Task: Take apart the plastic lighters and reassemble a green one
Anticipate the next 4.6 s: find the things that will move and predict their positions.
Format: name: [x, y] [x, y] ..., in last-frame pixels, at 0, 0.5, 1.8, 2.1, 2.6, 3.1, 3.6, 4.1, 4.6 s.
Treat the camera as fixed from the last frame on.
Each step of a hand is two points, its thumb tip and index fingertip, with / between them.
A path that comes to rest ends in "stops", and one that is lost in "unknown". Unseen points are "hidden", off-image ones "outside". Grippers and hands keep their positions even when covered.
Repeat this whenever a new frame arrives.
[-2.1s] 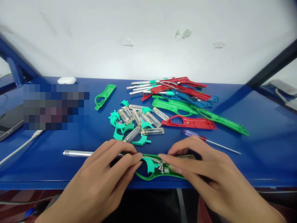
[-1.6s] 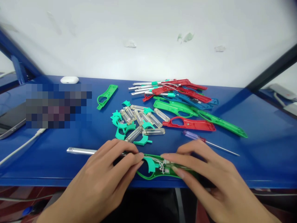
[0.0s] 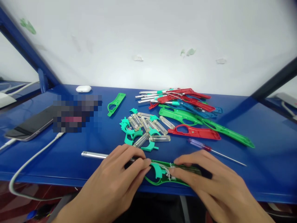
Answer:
green lighter body with metal nozzle: [161, 173] [159, 169] [161, 167] [158, 173] [159, 169] [159, 168] [159, 168] [160, 168] [164, 175]
green lighter cover shell: [116, 103] [116, 103] hidden [167, 163] [174, 167] [171, 167] [171, 168] [172, 167] [173, 174]
left hand: [144, 167]/[150, 169] [127, 150]/[136, 149] unknown
right hand: [189, 177]/[167, 168] [174, 182]/[166, 161] [192, 164]/[189, 143] [193, 172]/[188, 154] [194, 177]/[193, 159] [188, 174]/[186, 158] [186, 171]/[182, 154] [191, 175]/[184, 160] [178, 182]/[172, 166]

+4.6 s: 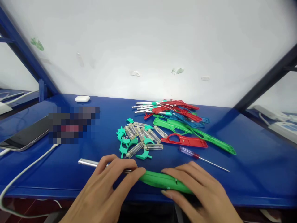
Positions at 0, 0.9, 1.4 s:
green lighter cover shell: [165, 180] [170, 181] [169, 174]
left hand: [115, 176]/[143, 168] [139, 171]/[152, 172] [143, 173]/[150, 167]
right hand: [169, 187]/[164, 173] [170, 186]/[166, 171] [171, 181]/[172, 171]

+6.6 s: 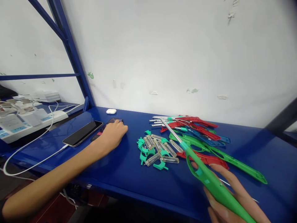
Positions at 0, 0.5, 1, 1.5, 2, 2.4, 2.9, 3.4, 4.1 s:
green lighter body with metal nozzle: hidden hidden hidden [155, 120] [162, 119] [161, 120] [159, 119] [161, 119] [200, 126]
green lighter cover shell: hidden hidden hidden [160, 123] [167, 122] [165, 123] [163, 123] [166, 126] [205, 140]
left hand: [126, 136]/[125, 129] [132, 140]/[130, 133] [136, 154]/[136, 158] [135, 161]/[138, 160] [136, 156]/[138, 161] [136, 157]/[137, 162] [137, 157]/[137, 162] [137, 155]/[138, 160] [166, 141]/[166, 146]

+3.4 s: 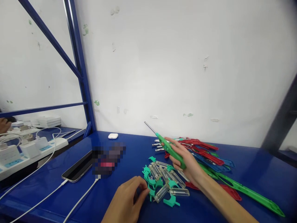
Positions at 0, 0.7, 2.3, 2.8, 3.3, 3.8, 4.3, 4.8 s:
green lighter body with metal nozzle: [168, 147] [206, 158] [184, 217] [191, 214] [191, 214] [198, 219] [193, 214] [190, 212]
green lighter cover shell: [174, 154] [213, 171] [194, 221] [200, 217] [200, 217] [205, 219] stops
purple-handled screwdriver: [243, 219] [243, 219] [243, 219] [231, 208] [217, 173] [224, 166] [217, 167] [214, 168]
left hand: [145, 187]/[146, 194] [176, 171]/[176, 176] [135, 183]/[132, 182] [178, 187]/[186, 191] [185, 184]/[190, 189] [189, 200]/[193, 193] [190, 206]/[197, 201] [190, 205]/[198, 200]
right hand: [168, 144]/[164, 138] [210, 146]/[194, 139] outside/[168, 209] [229, 196]/[226, 193] [225, 183]/[222, 184] [218, 163]/[216, 140] [212, 167]/[211, 146] [208, 169]/[206, 148]

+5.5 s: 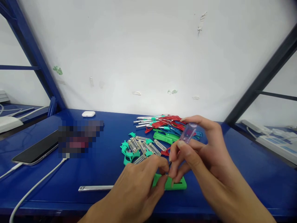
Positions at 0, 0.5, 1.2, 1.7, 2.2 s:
green lighter body with metal nozzle: [157, 180] [159, 183] [175, 177] [177, 179] [177, 180]
green lighter cover shell: [169, 183] [171, 186] [183, 180] [184, 182] [184, 184]
purple-handled screwdriver: [185, 139] [178, 164] [223, 156] [216, 156] [216, 157]
left hand: [162, 176]/[168, 178] [165, 176]/[162, 179] [178, 172]/[176, 171] [177, 174]/[176, 175] [176, 174]/[177, 175]
right hand: [181, 142]/[179, 124] [169, 164]/[166, 155] [203, 155]/[199, 147] [195, 149]/[192, 146] [197, 152]/[193, 148]

